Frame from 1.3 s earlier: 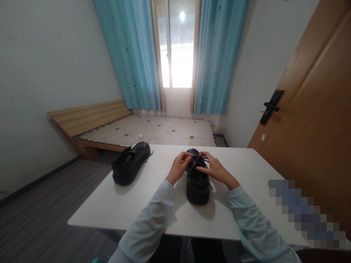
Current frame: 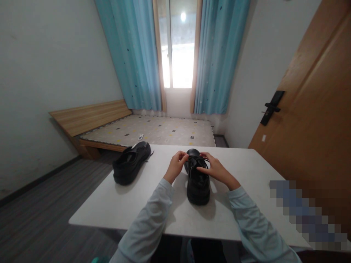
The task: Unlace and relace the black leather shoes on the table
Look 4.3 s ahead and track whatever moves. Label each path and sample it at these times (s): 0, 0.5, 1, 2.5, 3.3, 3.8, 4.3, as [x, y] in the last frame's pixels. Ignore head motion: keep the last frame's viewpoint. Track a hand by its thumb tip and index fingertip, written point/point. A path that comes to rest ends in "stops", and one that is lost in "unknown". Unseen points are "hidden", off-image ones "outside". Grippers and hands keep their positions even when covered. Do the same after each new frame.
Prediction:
black shoelace: [192, 158] [192, 158] [192, 158] [188, 158] [190, 156] [195, 158] [200, 159]
left hand: [189, 155]/[188, 158] [189, 155]/[187, 155] [188, 159]/[189, 159] [179, 149]/[176, 147] [181, 150]/[183, 153] [191, 156]/[190, 159] [195, 164]/[190, 153]
right hand: [197, 168]/[199, 154] [197, 168]/[199, 154] [197, 168]/[199, 154] [198, 168]/[199, 155] [201, 158]/[199, 157] [205, 159]/[203, 160] [203, 159]/[204, 160]

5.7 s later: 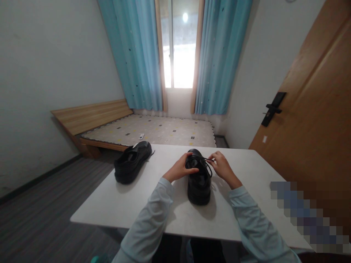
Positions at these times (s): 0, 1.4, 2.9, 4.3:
black shoelace: [205, 160] [205, 159] [207, 161] [196, 157]
left hand: [198, 170]/[194, 154] [198, 171]/[193, 153] [197, 169]/[192, 152] [188, 156]/[188, 157]
right hand: [207, 160]/[208, 161] [207, 156]/[208, 158] [210, 161]/[210, 156] [197, 167]/[198, 152]

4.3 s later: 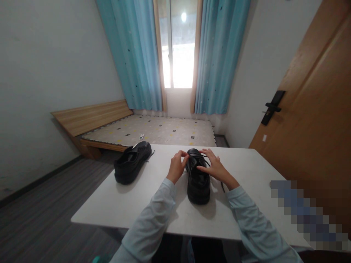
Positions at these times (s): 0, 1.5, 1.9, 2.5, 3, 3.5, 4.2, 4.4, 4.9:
left hand: [188, 156]/[188, 157] [190, 159]/[188, 157] [188, 159]/[189, 158] [186, 160]/[187, 158] [185, 152]/[183, 153] [185, 152]/[183, 154] [184, 158]/[184, 158] [181, 154]/[181, 154] [175, 148]/[175, 148]

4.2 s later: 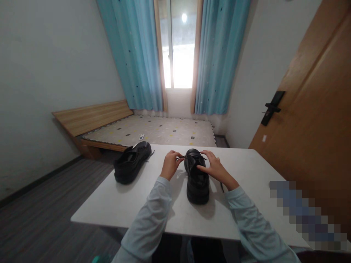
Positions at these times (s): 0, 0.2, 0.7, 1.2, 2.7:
left hand: [183, 158]/[183, 158] [180, 155]/[181, 154] [175, 148]/[175, 148] [184, 151]/[183, 150] [187, 154]/[187, 154]
right hand: [198, 166]/[199, 153] [198, 166]/[199, 153] [198, 165]/[200, 153] [198, 162]/[197, 151] [201, 158]/[199, 157]

